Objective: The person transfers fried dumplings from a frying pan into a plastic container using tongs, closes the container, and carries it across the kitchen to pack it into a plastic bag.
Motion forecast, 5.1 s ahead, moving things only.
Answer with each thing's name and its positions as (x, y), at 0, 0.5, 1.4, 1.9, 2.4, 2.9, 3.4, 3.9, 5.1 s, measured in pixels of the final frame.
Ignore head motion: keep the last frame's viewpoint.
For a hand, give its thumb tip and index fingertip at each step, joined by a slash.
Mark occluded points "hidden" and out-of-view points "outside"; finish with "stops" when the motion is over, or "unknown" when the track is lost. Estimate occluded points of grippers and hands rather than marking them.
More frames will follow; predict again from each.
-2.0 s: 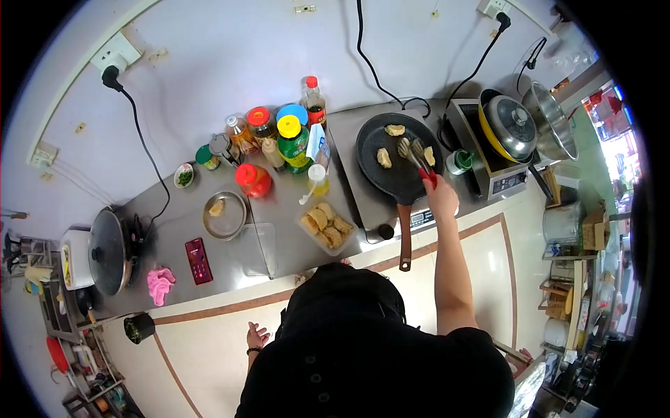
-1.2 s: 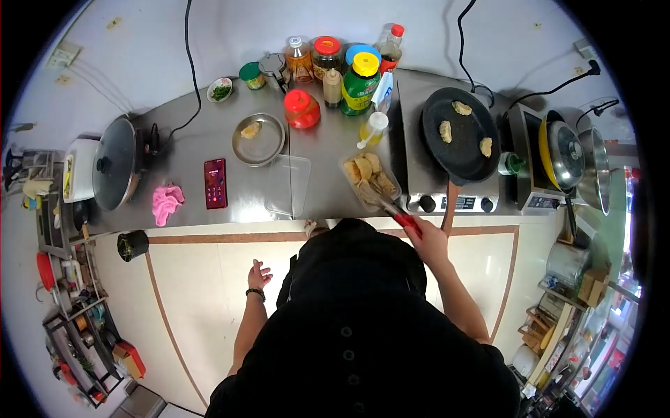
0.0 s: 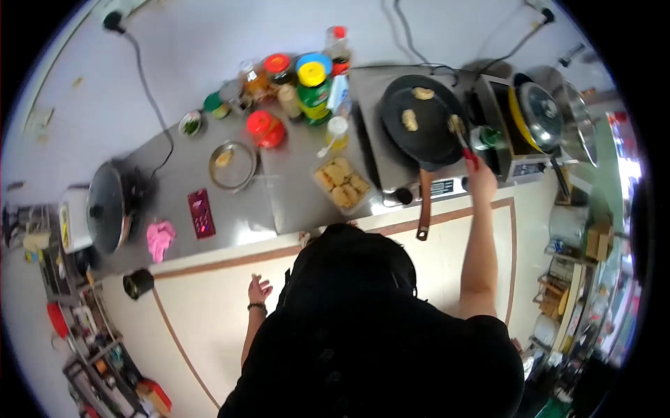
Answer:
red-handled metal tongs: (465, 145) (452, 144) (437, 135) (444, 146) (458, 145) (444, 136) (376, 188) (347, 179) (341, 154)
fried dumpling: (409, 120) (409, 120) (401, 114) (406, 121) (397, 132) stops
fried dumpling: (455, 123) (428, 108) (428, 108) (428, 108) (428, 108) (412, 113) (347, 193) (328, 182) hidden
left hand: (251, 274)/(260, 275) (250, 274)/(259, 277) (253, 277)/(261, 280) (253, 280)/(261, 283) (257, 274)/(264, 277) (257, 280)/(265, 282) (247, 269)/(256, 271) (252, 288)/(261, 291) (255, 288)/(264, 291)
right hand: (468, 161)/(477, 158) (463, 162)/(467, 157) (453, 155)/(459, 143) (461, 148)/(460, 168) (470, 155)/(464, 167) (462, 156)/(457, 157) (395, 186)/(404, 179) (374, 177)/(371, 173) (370, 148)/(361, 138)

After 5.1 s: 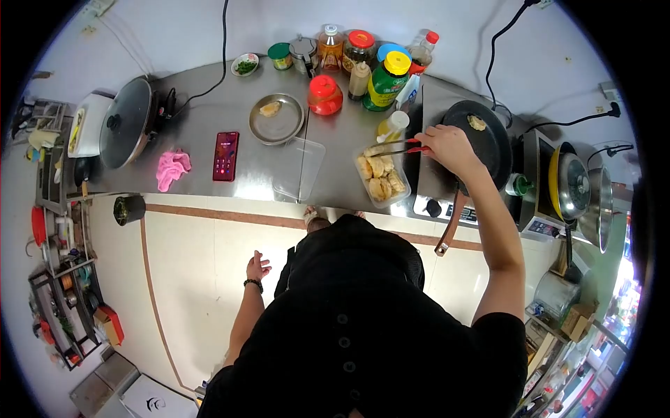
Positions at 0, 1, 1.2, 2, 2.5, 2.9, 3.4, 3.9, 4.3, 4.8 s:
red-handled metal tongs: (400, 147) (402, 148) (410, 145) (451, 170) (503, 147) (499, 170) (422, 188) (480, 172) (478, 176) (430, 198)
fried dumpling: (476, 122) (476, 122) (476, 122) (476, 122) (476, 122) (471, 135) (390, 174) hidden hidden hidden
fried dumpling: (450, 148) (450, 148) (450, 148) (450, 148) (450, 148) (450, 148) (450, 148) (450, 148) (460, 148) (397, 187)
left hand: (255, 249)/(261, 254) (257, 238)/(263, 243) (257, 237)/(263, 242) (260, 233)/(265, 238) (258, 223)/(261, 228) (263, 239)/(267, 245) (266, 219)/(268, 223) (250, 244)/(256, 250) (263, 227)/(268, 231) (262, 238)/(265, 244)
right hand: (429, 153)/(425, 141) (427, 158)/(426, 148) (435, 158)/(435, 147) (468, 193)/(475, 178) (508, 168)/(517, 158) (514, 191)/(504, 196) (439, 207)/(446, 194) (489, 194)/(498, 185) (486, 194)/(493, 189) (458, 213)/(460, 197)

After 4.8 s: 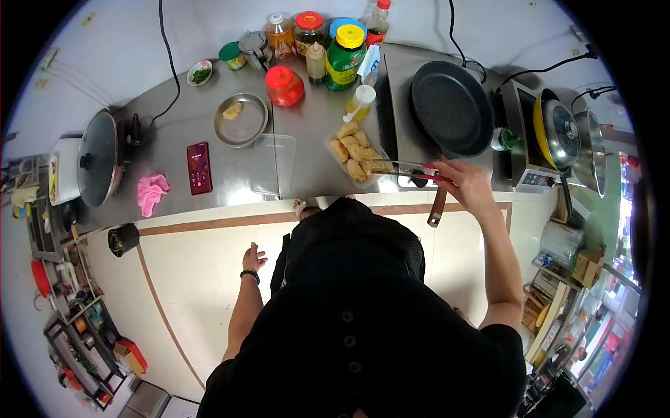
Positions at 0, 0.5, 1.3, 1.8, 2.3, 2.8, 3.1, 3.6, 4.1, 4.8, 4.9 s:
red-handled metal tongs: (410, 170) (400, 154) (401, 181) (389, 175) (407, 159) (398, 169) (389, 170) (399, 169) (410, 165) (412, 165) (405, 170)
fried dumpling: (374, 165) (366, 143) hidden hidden hidden hidden hidden hidden hidden hidden hidden
right hand: (443, 181)/(442, 163) (424, 167)/(426, 153) (426, 195)/(428, 182) (404, 192)/(410, 177) (427, 179)/(434, 163) (422, 182)/(420, 178) (409, 184)/(415, 176) (418, 189)/(424, 172) (426, 184)/(433, 162) (438, 173)/(434, 156) (430, 176)/(426, 159)

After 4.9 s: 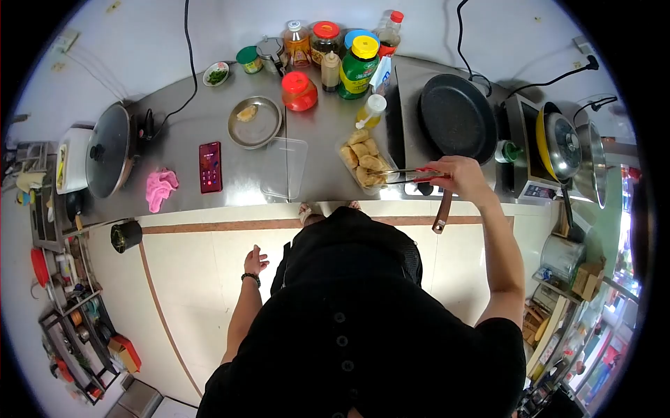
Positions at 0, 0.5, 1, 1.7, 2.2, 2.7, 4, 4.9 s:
red-handled metal tongs: (412, 176) (406, 162) (412, 174) (399, 158) (402, 162) (414, 171) (407, 155) (400, 163)
right hand: (436, 182)/(432, 166) (436, 176)/(436, 158) (435, 184)/(433, 165) (423, 170)/(423, 155) (419, 172)/(418, 155) (435, 180)/(433, 164) (431, 172)/(434, 158) (421, 168)/(415, 182)

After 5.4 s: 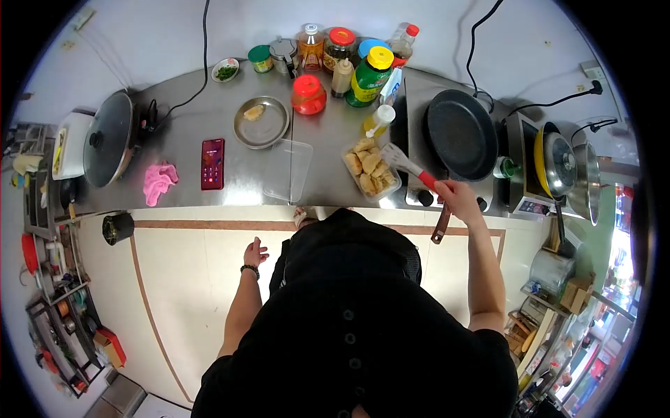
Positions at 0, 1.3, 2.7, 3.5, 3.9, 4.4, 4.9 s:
red-handled metal tongs: (418, 171) (411, 148) (418, 173) (474, 167) (464, 143) stops
clear plastic container of dumplings: (372, 169) (372, 169) (372, 169) (372, 169) (372, 169) (373, 171) (327, 167)
clear plastic lid: (288, 170) (288, 170) (288, 170) (275, 173) (413, 192) (428, 201) (326, 170)
left hand: (256, 235)/(259, 241) (258, 252)/(263, 256) (267, 247)/(269, 250) (263, 194)/(266, 200) (402, 215)/(403, 219) (350, 174)/(345, 170) (300, 172)/(302, 171)
right hand: (438, 184)/(439, 188) (443, 156)/(438, 140) (451, 184)/(445, 172) (486, 186)/(498, 176) (420, 212)/(409, 210) (448, 218)/(444, 210) (347, 178)/(348, 175)

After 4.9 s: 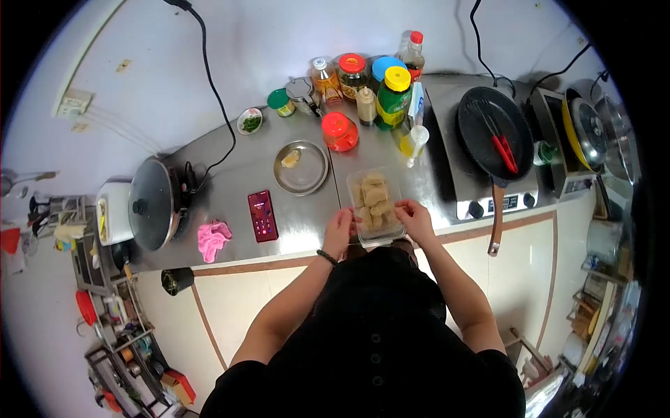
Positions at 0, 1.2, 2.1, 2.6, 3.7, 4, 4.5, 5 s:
left hand: (350, 214)/(352, 211) (356, 215)/(351, 204) (345, 176)/(346, 178) (344, 176)/(347, 177) (349, 221)/(349, 221) (360, 232)/(359, 230) stops
right hand: (397, 209)/(396, 206) (397, 208)/(397, 208) (382, 164)/(384, 168) (382, 164)/(383, 168) (406, 202)/(403, 209) (401, 221)/(402, 225) (398, 224)/(397, 230) (400, 208)/(401, 215)

